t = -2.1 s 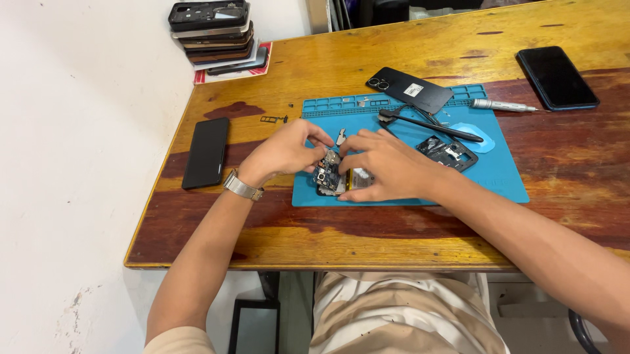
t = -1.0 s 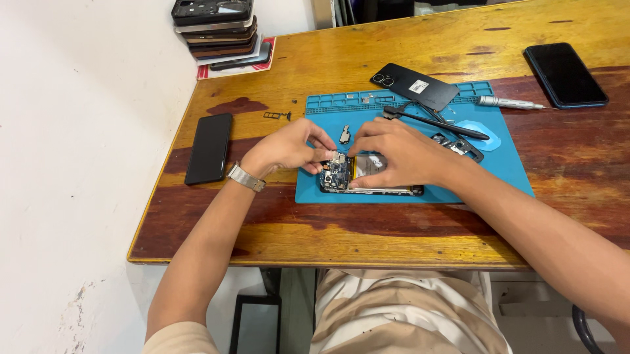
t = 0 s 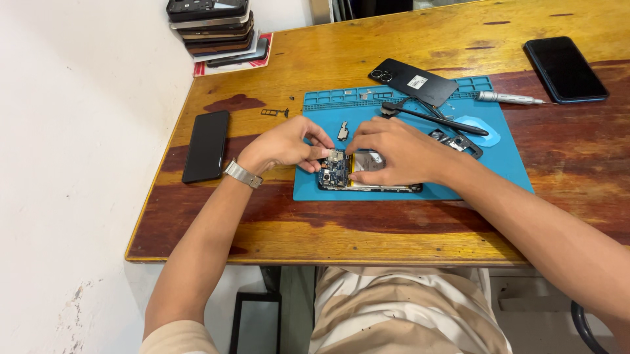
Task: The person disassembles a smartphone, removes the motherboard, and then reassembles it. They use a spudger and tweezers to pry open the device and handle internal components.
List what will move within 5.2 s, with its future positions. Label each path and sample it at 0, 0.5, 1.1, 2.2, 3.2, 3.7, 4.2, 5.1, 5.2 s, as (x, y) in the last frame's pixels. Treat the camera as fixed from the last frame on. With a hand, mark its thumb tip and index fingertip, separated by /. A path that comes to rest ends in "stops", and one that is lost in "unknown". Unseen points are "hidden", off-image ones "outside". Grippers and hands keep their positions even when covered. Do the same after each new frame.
left hand: (328, 154)/(331, 149) (331, 163)/(328, 151) (326, 180)/(328, 152) (320, 189)/(322, 154) (325, 186)/(331, 161) (327, 165)/(326, 152) (337, 164)/(340, 148) (336, 155)/(336, 150) (334, 155)/(334, 151)
right hand: (355, 180)/(351, 154) (361, 174)/(350, 154) (351, 204)/(343, 191) (350, 204)/(342, 181) (352, 195)/(342, 162) (350, 196)/(341, 145) (356, 194)/(357, 156) (370, 192)/(382, 155) (374, 193)/(384, 157)

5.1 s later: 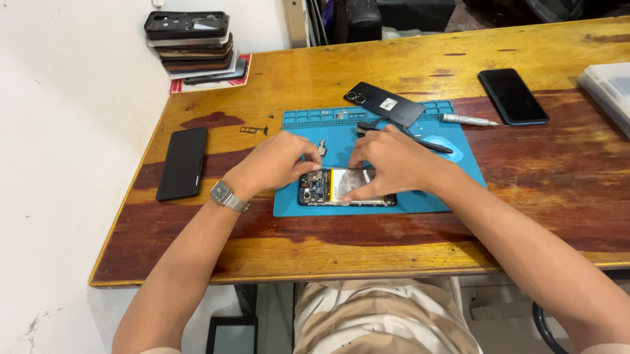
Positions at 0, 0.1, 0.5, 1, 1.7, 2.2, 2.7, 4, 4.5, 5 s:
opened smartphone with exposed battery: (348, 186) (348, 186) (348, 186) (348, 186) (348, 186) (348, 186) (345, 185) (322, 138) (323, 140) (327, 141)
phone motherboard: (315, 186) (315, 186) (315, 186) (315, 186) (315, 186) (315, 186) (315, 186) (316, 106) (319, 107) (324, 108)
left hand: (317, 169)/(316, 164) (314, 169)/(314, 165) (316, 170)/(315, 166) (314, 169)/(314, 166) (313, 168)/(321, 163) (318, 172)/(318, 165) (317, 169)/(316, 166) (332, 138)/(332, 128) (338, 143)/(331, 128) (341, 146)/(333, 131)
right hand: (349, 204)/(360, 169) (353, 204)/(362, 171) (353, 205)/(361, 170) (349, 208)/(355, 171) (342, 214)/(337, 171) (342, 214)/(340, 172) (349, 218)/(348, 164) (351, 140)/(347, 126) (349, 143)/(348, 127) (348, 133)/(353, 136)

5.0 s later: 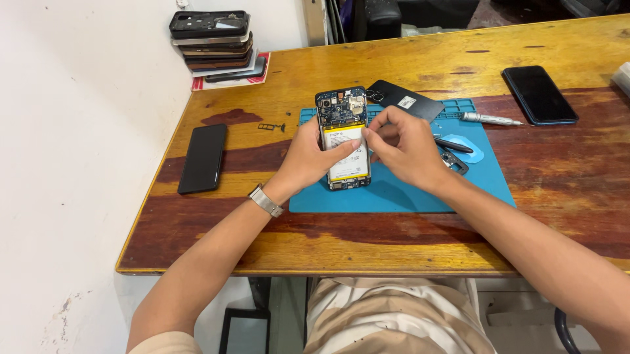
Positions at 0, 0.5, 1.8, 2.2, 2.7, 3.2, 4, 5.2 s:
left hand: (357, 145)/(350, 129) (358, 144)/(350, 128) (355, 144)/(350, 127) (356, 143)/(350, 126) (356, 145)/(350, 127) (356, 145)/(350, 127) (357, 145)/(348, 128) (358, 149)/(342, 117)
right hand: (365, 132)/(370, 135) (371, 130)/(373, 134) (375, 168)/(377, 164) (373, 173)/(373, 167) (375, 174)/(378, 170) (376, 163)/(377, 159) (377, 160)/(370, 156) (369, 162)/(369, 158)

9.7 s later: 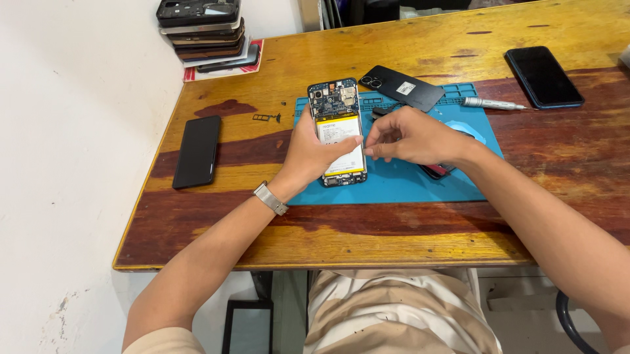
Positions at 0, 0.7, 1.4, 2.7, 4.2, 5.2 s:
right hand: (367, 156)/(368, 154) (367, 151)/(367, 155) (368, 150)/(367, 153) (366, 149)/(368, 155) (369, 140)/(368, 145) (371, 130)/(372, 131)

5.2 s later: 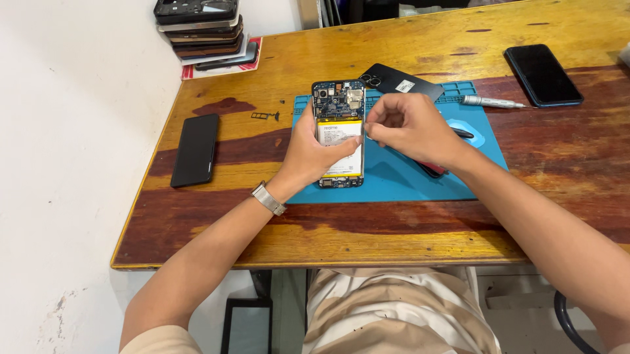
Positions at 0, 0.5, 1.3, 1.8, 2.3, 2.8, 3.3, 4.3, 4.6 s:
right hand: (370, 129)/(371, 130) (373, 126)/(367, 127) (372, 123)/(366, 126) (371, 124)/(361, 122) (372, 118)/(365, 124) (373, 120)/(364, 124) (372, 120)/(366, 126) (371, 114)/(369, 128) (371, 113)/(368, 126)

